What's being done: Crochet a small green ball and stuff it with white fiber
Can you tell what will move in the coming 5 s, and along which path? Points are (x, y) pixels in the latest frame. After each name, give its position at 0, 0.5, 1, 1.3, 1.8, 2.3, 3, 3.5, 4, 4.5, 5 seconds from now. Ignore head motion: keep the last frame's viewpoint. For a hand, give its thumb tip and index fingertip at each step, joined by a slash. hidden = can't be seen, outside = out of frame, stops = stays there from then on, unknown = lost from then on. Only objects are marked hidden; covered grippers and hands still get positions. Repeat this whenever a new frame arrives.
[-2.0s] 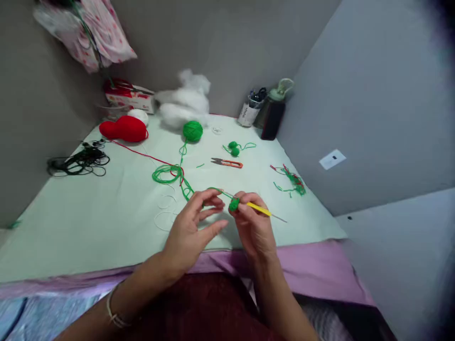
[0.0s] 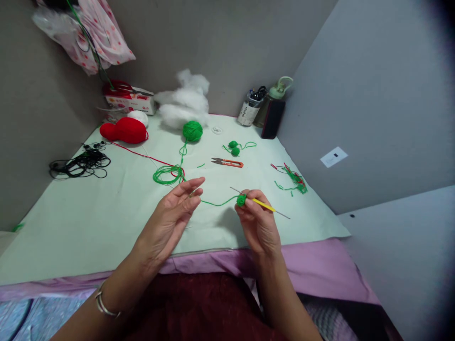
yellow-handled crochet hook: (262, 204) (263, 203) (283, 200) (265, 214) (255, 218) (256, 218) (259, 217) (265, 207) (269, 226) (266, 235) (234, 267)
small green crochet piece: (241, 200) (243, 200) (261, 194) (235, 208) (224, 209) (220, 208) (221, 208) (218, 211) (216, 212) (216, 212) (219, 216)
green yarn strand: (203, 201) (199, 205) (199, 205) (199, 205) (182, 194) (186, 190) stops
left hand: (204, 197)/(200, 181) (181, 183)/(189, 184) (241, 274)/(257, 269) (199, 185)/(213, 182) (221, 207)/(225, 190) (223, 207)/(218, 185) (222, 207)/(218, 185) (220, 204)/(218, 188) (218, 212)/(215, 188) (219, 210)/(214, 188) (222, 213)/(218, 188)
right hand: (244, 200)/(250, 200) (245, 199)/(251, 198) (263, 193)/(270, 193) (238, 208)/(245, 209) (228, 209)/(232, 209) (228, 207)/(228, 204) (234, 210)/(227, 207) (245, 204)/(235, 210) (238, 218)/(227, 218) (233, 224)/(220, 224) (220, 228)/(207, 220)

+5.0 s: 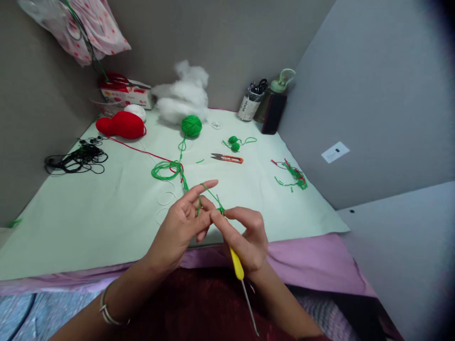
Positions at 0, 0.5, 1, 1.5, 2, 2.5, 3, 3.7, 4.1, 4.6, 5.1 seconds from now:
yellow-handled crochet hook: (236, 262) (261, 219) (260, 210) (264, 197) (272, 230) (261, 251) (265, 242) (267, 205) (241, 248) (259, 199) (268, 218)
left hand: (223, 208)/(219, 183) (225, 210)/(221, 186) (224, 204)/(224, 191) (222, 201)/(221, 192) (219, 203)/(220, 193) (219, 213)/(218, 195) (218, 205)/(214, 187) (217, 205)/(218, 187) (219, 204)/(223, 189) (221, 208)/(223, 192) (216, 207)/(219, 190)
right hand: (221, 223)/(208, 215) (229, 211)/(219, 206) (234, 202)/(227, 202) (248, 195)/(238, 203) (237, 218)/(224, 220) (229, 225)/(218, 220) (231, 222)/(219, 220) (245, 203)/(234, 210) (222, 216)/(212, 207) (238, 198)/(229, 202) (238, 212)/(227, 213)

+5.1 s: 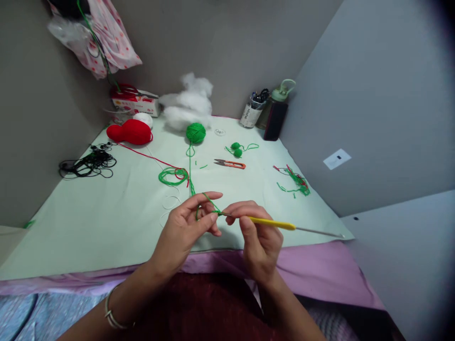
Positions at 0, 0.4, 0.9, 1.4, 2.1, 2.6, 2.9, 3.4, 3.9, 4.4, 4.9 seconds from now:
yellow-handled crochet hook: (270, 223) (268, 234) (270, 213) (245, 263) (247, 249) (264, 206) (272, 220) (274, 222) (270, 221) (266, 207) (240, 258)
right hand: (242, 217)/(231, 217) (235, 221)/(225, 222) (247, 211)/(237, 215) (225, 228)/(214, 223) (227, 221)/(217, 214) (244, 204)/(235, 208) (244, 215)/(232, 217) (245, 215)/(233, 216) (239, 212)/(230, 210) (245, 206)/(236, 209) (224, 225)/(214, 218)

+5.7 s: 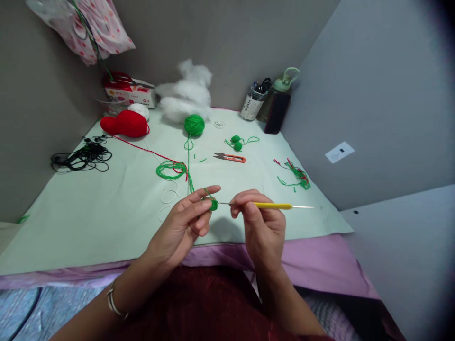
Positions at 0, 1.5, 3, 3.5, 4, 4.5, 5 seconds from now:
yellow-handled crochet hook: (270, 206) (244, 239) (261, 207) (265, 206) (268, 206) (268, 229) (246, 240)
green yarn strand: (191, 187) (189, 191) (186, 191) (185, 190) (185, 189) (184, 190) (185, 194)
right hand: (243, 203)/(232, 206) (225, 215)/(215, 209) (238, 202)/(227, 205) (241, 202)/(231, 205) (245, 205)/(233, 208) (235, 215)/(222, 211) (225, 215)/(213, 211)

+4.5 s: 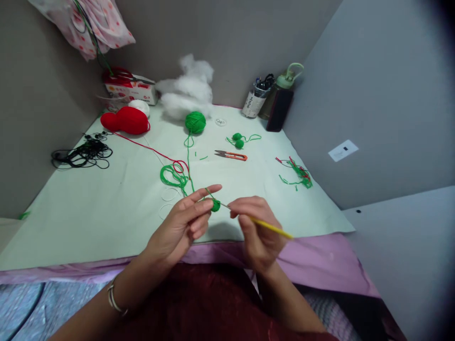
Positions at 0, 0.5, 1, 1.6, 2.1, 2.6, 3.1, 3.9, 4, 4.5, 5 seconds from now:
yellow-handled crochet hook: (270, 227) (247, 238) (265, 199) (244, 249) (262, 215) (259, 207) (271, 206) (255, 227) (237, 242) (261, 201) (270, 211)
right hand: (236, 213)/(223, 209) (226, 213)/(214, 209) (244, 197)/(232, 199) (225, 218)/(214, 212) (230, 207)/(219, 204) (235, 201)/(226, 202) (246, 205)/(233, 208) (224, 211)/(213, 206) (222, 213)/(211, 210) (237, 199)/(227, 199) (244, 205)/(230, 205)

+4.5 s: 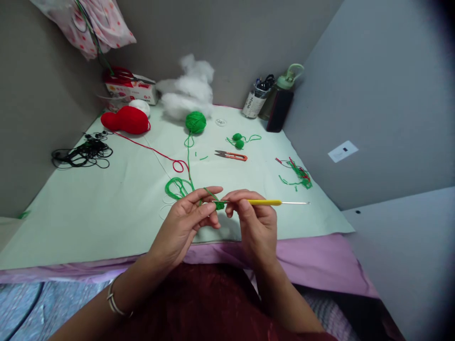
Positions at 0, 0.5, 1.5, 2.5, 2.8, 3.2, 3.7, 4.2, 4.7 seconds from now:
yellow-handled crochet hook: (262, 202) (271, 211) (272, 216) (269, 216) (269, 218) (251, 248) (268, 234) (253, 252) (262, 204)
left hand: (221, 204)/(223, 190) (219, 204)/(221, 191) (219, 208)/(221, 191) (216, 210)/(224, 200) (219, 208)/(215, 186) (221, 206)/(218, 187) (216, 201)/(214, 181) (220, 203)/(222, 187) (224, 206)/(226, 191)
right hand: (239, 199)/(229, 199) (245, 205)/(231, 206) (243, 208)/(230, 210) (237, 212)/(226, 214) (238, 211)/(226, 213) (224, 218)/(218, 210) (233, 216)/(224, 211) (225, 224)/(218, 214) (236, 202)/(228, 202)

